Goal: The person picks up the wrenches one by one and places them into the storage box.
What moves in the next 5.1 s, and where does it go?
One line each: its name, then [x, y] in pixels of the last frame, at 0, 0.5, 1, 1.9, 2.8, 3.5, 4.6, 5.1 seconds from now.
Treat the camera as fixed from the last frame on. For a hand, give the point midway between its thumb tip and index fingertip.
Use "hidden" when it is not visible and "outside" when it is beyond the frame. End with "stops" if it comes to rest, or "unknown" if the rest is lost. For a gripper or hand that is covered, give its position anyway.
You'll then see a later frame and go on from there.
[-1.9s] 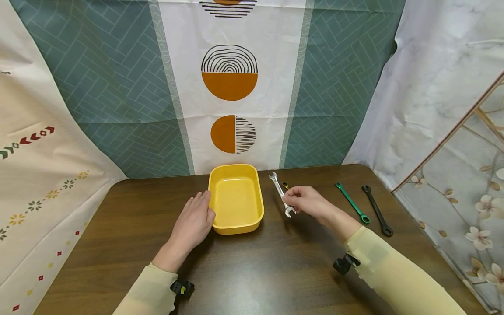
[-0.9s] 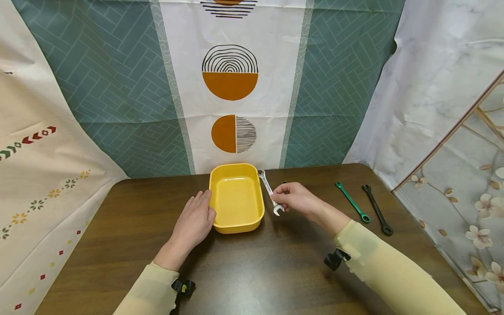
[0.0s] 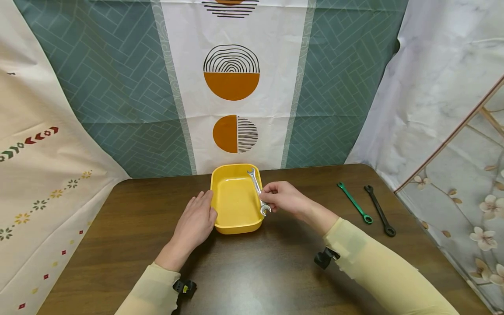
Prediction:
silver open-ended wrench: [259, 192] [254, 191] [246, 191] [237, 189] [230, 191] [227, 199] [223, 204] [222, 205]
right hand: [258, 199] [252, 199] [245, 198] [235, 197] [228, 199] [227, 208] [223, 212] [224, 212]

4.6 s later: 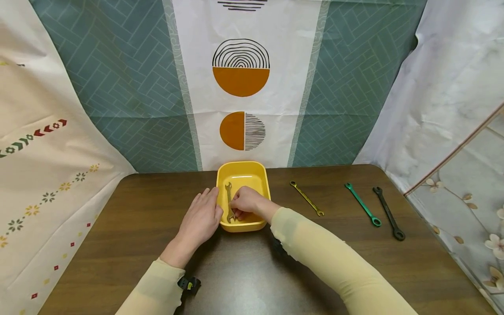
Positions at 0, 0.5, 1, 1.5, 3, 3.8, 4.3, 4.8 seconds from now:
right hand: [229, 209] [230, 210] [229, 211] [229, 211] [233, 188] [250, 184] [266, 180] [282, 183]

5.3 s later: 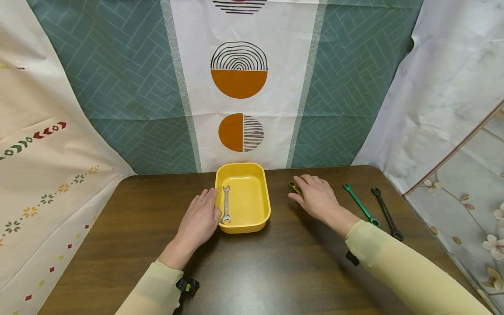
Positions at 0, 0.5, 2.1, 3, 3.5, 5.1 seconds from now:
right hand: [291, 187] [297, 192] [306, 205] stops

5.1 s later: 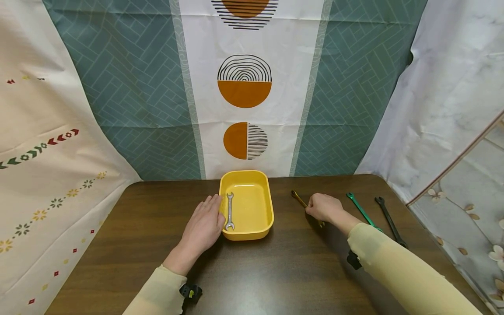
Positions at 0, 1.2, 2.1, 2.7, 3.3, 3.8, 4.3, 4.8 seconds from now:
right hand: [310, 213] [307, 212] [306, 213] [306, 213] [305, 212] [303, 210] stops

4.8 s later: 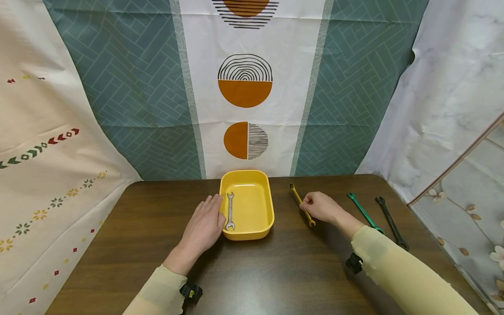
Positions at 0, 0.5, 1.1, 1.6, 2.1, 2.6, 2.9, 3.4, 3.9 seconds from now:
yellow combination wrench: [302, 205] [300, 204] [298, 203] [296, 203] [295, 203] [291, 203] [290, 203] stops
right hand: [301, 209] [299, 209] [296, 208] [295, 207] [293, 207] [289, 207] [288, 207] stops

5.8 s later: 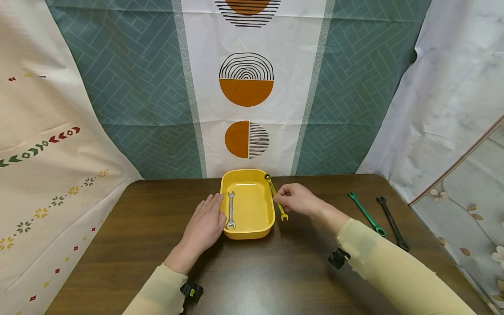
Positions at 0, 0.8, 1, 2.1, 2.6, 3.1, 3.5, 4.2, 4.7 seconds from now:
yellow combination wrench: [276, 197] [270, 195] [269, 195] [258, 193] [252, 195] [246, 198] [243, 200] [238, 204] [238, 207]
right hand: [274, 201] [268, 200] [267, 200] [256, 198] [249, 200] [244, 203] [241, 205] [238, 208] [239, 211]

